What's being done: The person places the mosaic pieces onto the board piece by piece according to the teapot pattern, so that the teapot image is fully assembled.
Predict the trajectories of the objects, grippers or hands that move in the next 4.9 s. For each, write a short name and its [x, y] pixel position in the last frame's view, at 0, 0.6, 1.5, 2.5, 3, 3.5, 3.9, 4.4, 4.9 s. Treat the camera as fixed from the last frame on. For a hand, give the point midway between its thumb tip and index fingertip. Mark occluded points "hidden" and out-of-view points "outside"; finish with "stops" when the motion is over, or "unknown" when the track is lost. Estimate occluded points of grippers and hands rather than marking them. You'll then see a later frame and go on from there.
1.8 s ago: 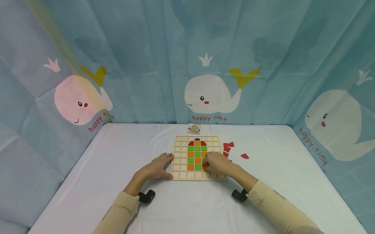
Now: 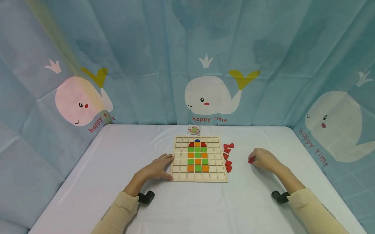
red quarter-circle tile: [251, 160] [247, 157] [228, 153] [235, 159] [236, 159] [238, 157] [238, 159] [238, 159] [225, 154]
right hand: [248, 164] [243, 161] [225, 159] [232, 162] [231, 162] [233, 162] [235, 163] [235, 163] [221, 157]

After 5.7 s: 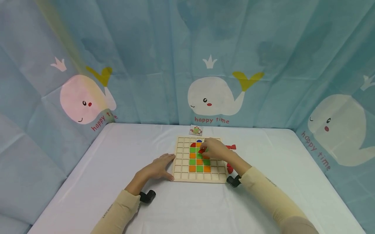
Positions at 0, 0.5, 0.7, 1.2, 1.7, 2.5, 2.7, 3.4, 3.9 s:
red quarter-circle tile: [202, 151] [188, 152] [183, 154] [179, 155] stops
right hand: [198, 154] [183, 155] [179, 156] [174, 158] [178, 155] [217, 144] [221, 146] [225, 149] [228, 145]

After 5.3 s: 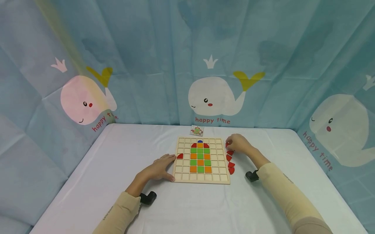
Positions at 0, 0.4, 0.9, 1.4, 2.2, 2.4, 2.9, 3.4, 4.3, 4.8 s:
red quarter-circle tile: [229, 143] [223, 143] [212, 142] [198, 146] [185, 154] [186, 155] stops
right hand: [224, 146] [218, 145] [206, 144] [193, 149] [180, 157] [180, 158] [184, 153] [210, 146] [235, 149] [237, 150]

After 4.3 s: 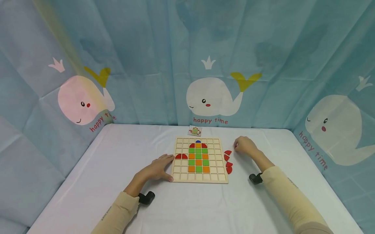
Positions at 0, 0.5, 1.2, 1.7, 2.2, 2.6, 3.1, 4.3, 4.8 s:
red quarter-circle tile: [236, 146] [237, 147] [237, 145] [237, 145] [236, 145] [236, 145] [237, 145] [228, 145] [204, 150]
right hand: [233, 149] [235, 150] [234, 150] [234, 149] [234, 149] [234, 150] [234, 150] [224, 148] [199, 154]

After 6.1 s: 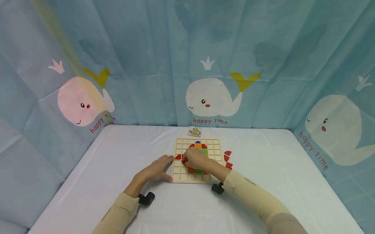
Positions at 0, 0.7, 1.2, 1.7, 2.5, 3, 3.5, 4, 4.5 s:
red quarter-circle tile: [227, 153] [227, 153] [227, 153] [231, 152] [232, 152] [230, 151] [223, 149] [215, 149] [210, 150]
right hand: [182, 165] [204, 151] [223, 155] [226, 156] [228, 156] [226, 154] [218, 151] [210, 151] [206, 152]

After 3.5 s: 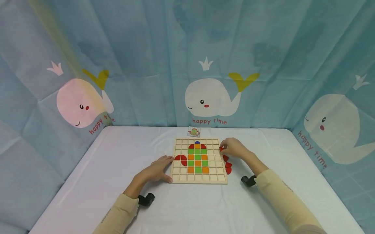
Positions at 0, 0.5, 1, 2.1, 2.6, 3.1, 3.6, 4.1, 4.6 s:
red quarter-circle tile: [222, 149] [214, 149] [210, 150] stops
right hand: [218, 151] [209, 151] [205, 152] [219, 154] [224, 160] stops

